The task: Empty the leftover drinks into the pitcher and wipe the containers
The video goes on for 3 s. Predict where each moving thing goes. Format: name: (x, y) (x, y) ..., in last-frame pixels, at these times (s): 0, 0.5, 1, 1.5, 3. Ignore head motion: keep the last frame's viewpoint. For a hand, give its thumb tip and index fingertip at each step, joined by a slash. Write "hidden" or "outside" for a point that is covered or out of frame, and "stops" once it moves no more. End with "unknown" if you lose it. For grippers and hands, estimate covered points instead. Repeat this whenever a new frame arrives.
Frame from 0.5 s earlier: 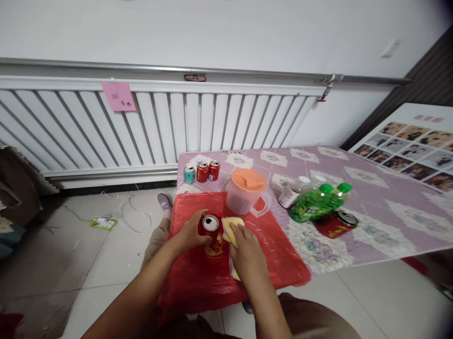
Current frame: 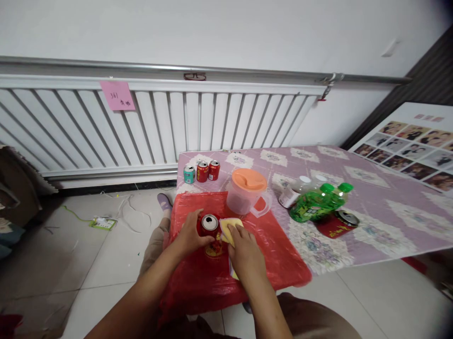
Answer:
yellow cloth: (231, 235) (230, 238) (231, 239) (232, 238) (260, 249)
right hand: (233, 244)/(228, 226) (234, 246)/(227, 229) (232, 241)/(225, 231) (229, 241)/(223, 231) (253, 251)/(255, 235)

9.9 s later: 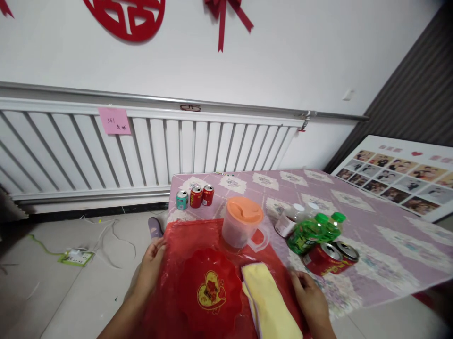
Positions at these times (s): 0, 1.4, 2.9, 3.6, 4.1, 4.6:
small red drink can: (207, 195) (212, 193) (206, 276) (203, 274) stops
clear pitcher with orange lid: (241, 223) (241, 223) (241, 223) (239, 223) (244, 211) (267, 246)
left hand: (165, 243)/(165, 239) (216, 194)/(215, 185) (209, 291)/(206, 250) (201, 290)/(200, 257) stops
right hand: (291, 272)/(292, 276) (292, 275)/(291, 278) (290, 265)/(288, 267) (258, 229)/(255, 235) (270, 212)/(268, 224) (304, 233)/(311, 258)

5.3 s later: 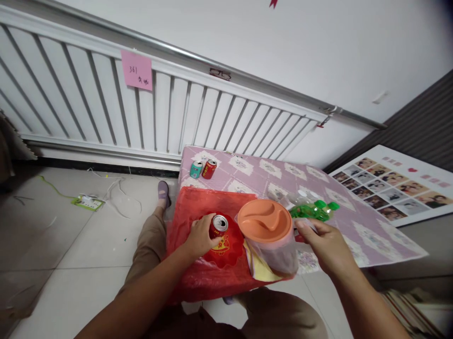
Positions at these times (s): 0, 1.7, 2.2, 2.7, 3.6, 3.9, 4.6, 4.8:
clear pitcher with orange lid: (270, 235) hidden (257, 226) stops

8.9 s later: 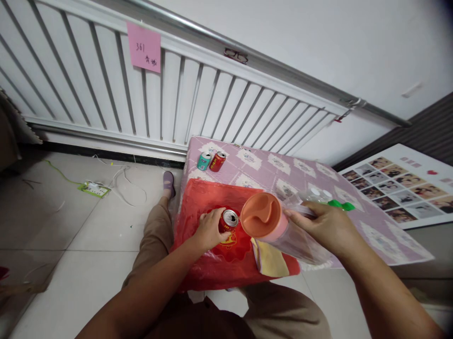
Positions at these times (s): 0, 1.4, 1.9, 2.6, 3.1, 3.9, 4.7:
clear pitcher with orange lid: (276, 227) (276, 227) (276, 227) (275, 228) (274, 228) (274, 229) (282, 199)
right hand: (283, 210)/(300, 221) (281, 209)/(301, 221) (282, 209)/(298, 220) (281, 209)/(297, 221) (279, 208)/(297, 221) (284, 212)/(295, 223) (318, 198)/(307, 209)

